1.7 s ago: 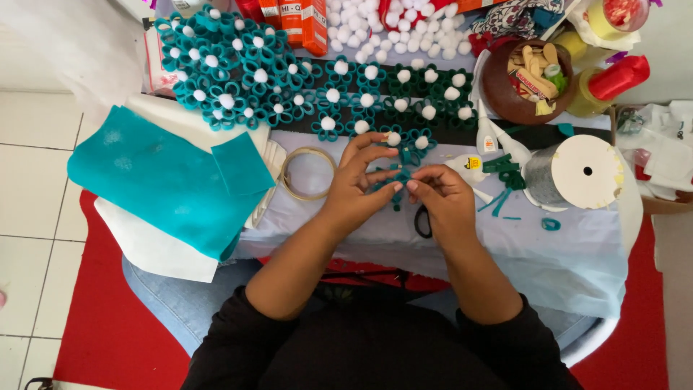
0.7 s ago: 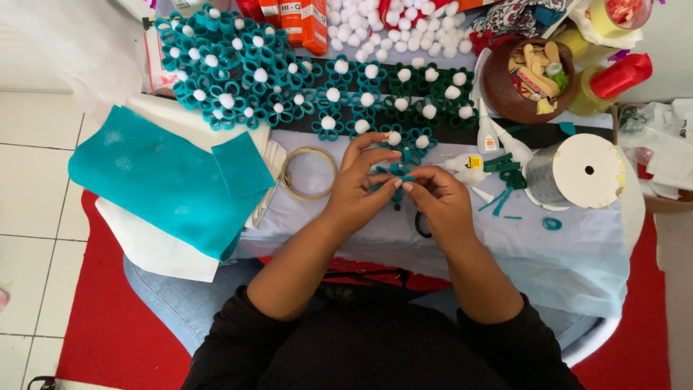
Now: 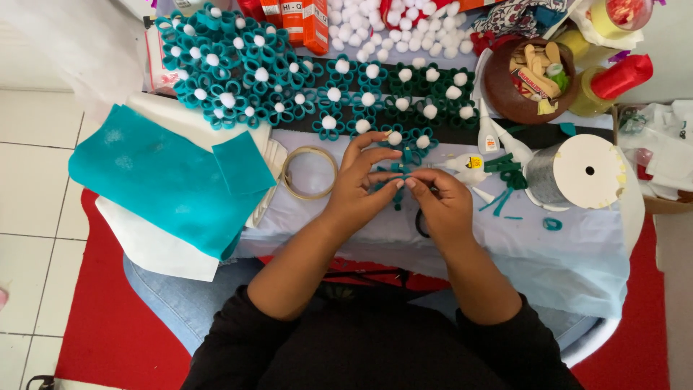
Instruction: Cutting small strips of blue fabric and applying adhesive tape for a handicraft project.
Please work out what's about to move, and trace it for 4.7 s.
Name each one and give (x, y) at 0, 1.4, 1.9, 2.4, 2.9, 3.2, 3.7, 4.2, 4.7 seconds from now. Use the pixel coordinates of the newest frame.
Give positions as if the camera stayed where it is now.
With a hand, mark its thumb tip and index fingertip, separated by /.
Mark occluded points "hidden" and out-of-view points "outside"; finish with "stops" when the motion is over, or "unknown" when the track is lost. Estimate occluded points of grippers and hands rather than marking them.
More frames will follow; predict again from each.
right hand: (409, 177)/(409, 175) (409, 183)/(423, 157) (411, 180)/(425, 157) (410, 176)/(408, 174) (407, 174)/(407, 174) (409, 174)/(408, 174) (409, 175)/(407, 174) (402, 181)/(404, 181) (403, 181)/(412, 181)

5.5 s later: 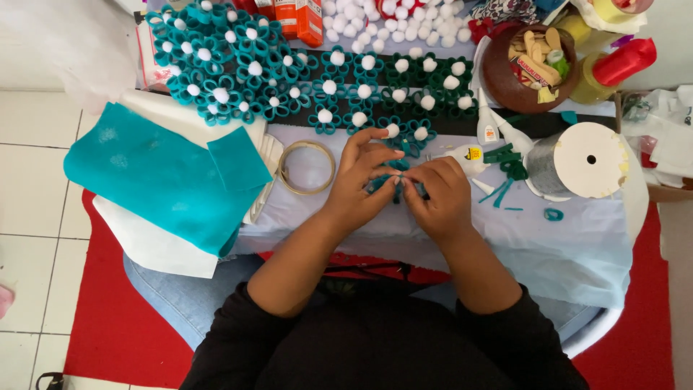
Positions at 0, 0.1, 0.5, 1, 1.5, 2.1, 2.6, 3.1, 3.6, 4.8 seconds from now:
yellow adhesive tape roll: (307, 167) (307, 167) (307, 167) (307, 167) (307, 167) (307, 167) (307, 167) (307, 167) hidden (378, 209)
black-handled scissors: (417, 212) (417, 212) (417, 212) (417, 212) (417, 212) (417, 212) (417, 212) (434, 200) (445, 209) (468, 237)
small teal felt strip: (400, 177) (401, 175) (404, 181) (399, 177) (417, 173) (413, 169) (411, 166) (403, 172) hidden hidden
left hand: (395, 172)/(402, 153) (397, 174)/(402, 154) (398, 173)/(402, 155) (394, 169)/(399, 152) (388, 161)/(392, 145) (387, 161)/(388, 145) (382, 156)/(390, 144) (361, 175)/(374, 139) (331, 176)/(359, 127) (358, 157)/(349, 132)
right hand: (404, 172)/(403, 174) (405, 172)/(404, 174) (412, 174)/(408, 179) (402, 173)/(403, 174) (412, 167)/(411, 165) (439, 172)/(442, 167) (425, 169)/(423, 164) (434, 198)/(433, 186) (441, 217)/(454, 184) (409, 235)/(448, 191)

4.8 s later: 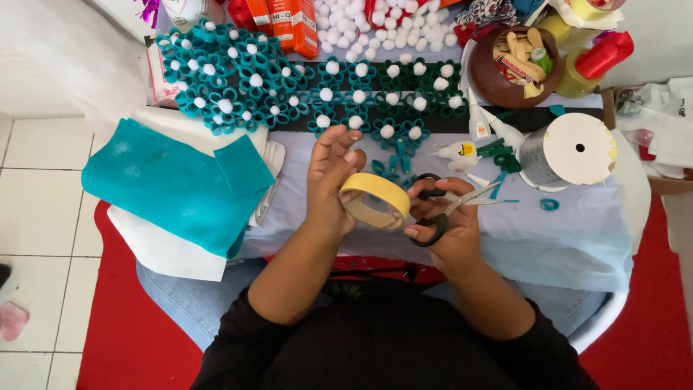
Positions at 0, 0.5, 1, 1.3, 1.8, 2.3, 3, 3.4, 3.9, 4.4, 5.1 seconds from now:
yellow adhesive tape roll: (375, 202) (384, 214) (387, 220) (395, 226) (410, 225) (399, 232) (434, 202) (409, 215) (402, 196) (408, 201) (415, 206)
black-handled scissors: (449, 206) (452, 201) (438, 196) (464, 197) (470, 179) (436, 210) (459, 185) (440, 178) (471, 187) (446, 191) (451, 185)
left hand: (354, 154)/(344, 131) (377, 178)/(360, 146) (387, 183)/(380, 156) (374, 167)/(385, 145) (387, 168)/(389, 135) (385, 163)/(393, 142) (411, 205)/(407, 173) (402, 213)/(409, 162) (406, 202)/(403, 137) (440, 243)/(438, 166) (441, 251)/(424, 159)
right hand: (406, 227)/(441, 183) (412, 229)/(443, 185) (403, 229)/(426, 183) (425, 231)/(452, 179) (450, 207)/(461, 163) (414, 221)/(430, 192) (420, 190)/(456, 172) (407, 201)/(430, 166) (434, 190)/(475, 158) (421, 198)/(452, 165) (421, 204)/(460, 173)

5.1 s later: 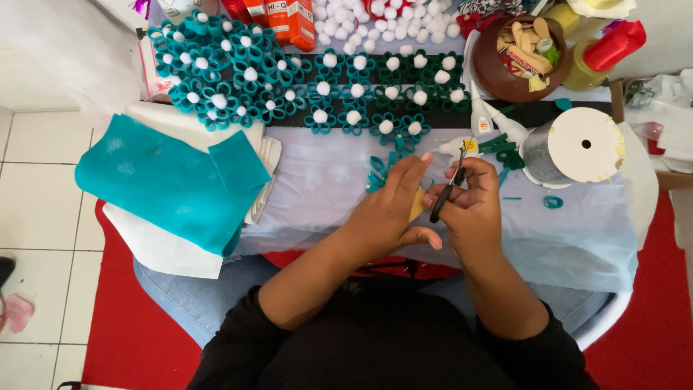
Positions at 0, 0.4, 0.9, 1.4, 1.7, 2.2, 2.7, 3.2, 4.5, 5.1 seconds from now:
yellow adhesive tape roll: (416, 204) (416, 202) (412, 207) (411, 208) (415, 193) (417, 197) (419, 198) (419, 196) (375, 168) (381, 172)
black-handled scissors: (454, 182) (453, 185) (445, 187) (443, 182) (477, 173) (472, 174) (466, 184) (465, 190) (422, 195) (423, 190)
left hand: (443, 249)/(426, 154) (446, 237)/(416, 146) (444, 250)/(418, 148) (446, 238)/(419, 141) (388, 170)/(399, 130) (385, 169)/(408, 174) (420, 221)/(420, 242) (422, 219)/(420, 240) (375, 170)/(375, 209) (382, 178)/(379, 217)
right hand: (423, 200)/(463, 168) (422, 202)/(463, 170) (418, 203)/(457, 172) (422, 193)/(451, 161) (445, 187)/(491, 160) (441, 189)/(487, 159) (441, 196)/(481, 168) (435, 205)/(480, 174) (428, 212)/(424, 182) (423, 209)/(425, 178)

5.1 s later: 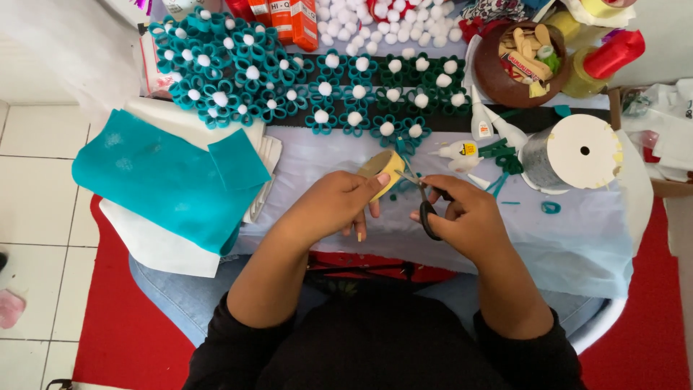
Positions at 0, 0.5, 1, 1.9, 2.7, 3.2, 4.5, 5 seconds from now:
yellow adhesive tape roll: (382, 174) (378, 170) (380, 173) (381, 172) (381, 171) (380, 172) (330, 109) (336, 110)
black-handled scissors: (422, 193) (426, 192) (423, 193) (419, 191) (419, 190) (423, 188) (406, 207) (403, 217)
left hand: (383, 180)/(379, 218) (380, 178)/(374, 214) (385, 188)/(373, 219) (386, 189)/(374, 218) (386, 186)/(376, 217) (385, 186)/(375, 219) (379, 179)/(369, 136) (385, 183)/(374, 139)
right hand: (423, 212)/(425, 181) (418, 216)/(427, 181) (415, 218)/(420, 185) (414, 215)/(420, 185) (412, 213)/(419, 184) (425, 208)/(423, 181) (398, 233)/(400, 196) (393, 243)/(392, 207)

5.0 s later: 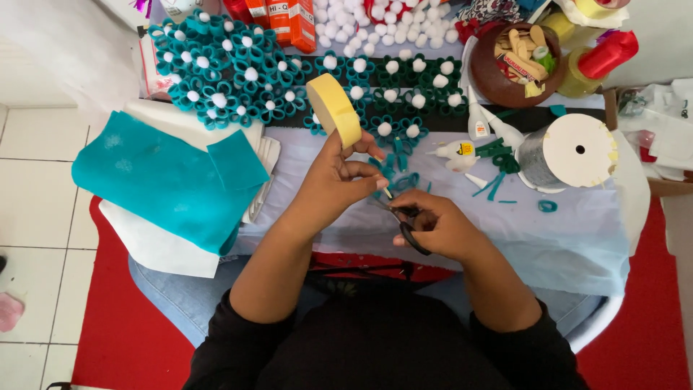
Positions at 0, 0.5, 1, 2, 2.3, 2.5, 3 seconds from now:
yellow adhesive tape roll: (334, 110) (359, 126) (390, 164) (386, 167) stops
black-handled scissors: (401, 216) (429, 201) (428, 188) (423, 187) (422, 187) (422, 187) (431, 181)
small cut piece of yellow tape: (387, 193) (373, 211) (357, 234) (348, 236) stops
left hand: (382, 182)/(371, 139) (374, 161)/(383, 154) (393, 191)/(388, 210) (390, 190)/(383, 211) (389, 191)/(382, 211) stops
right hand: (391, 242)/(390, 206) (414, 227)/(427, 181) (420, 210)/(429, 177) (418, 208)/(424, 177) (418, 208)/(424, 176) (416, 209)/(421, 179) (426, 198)/(433, 171)

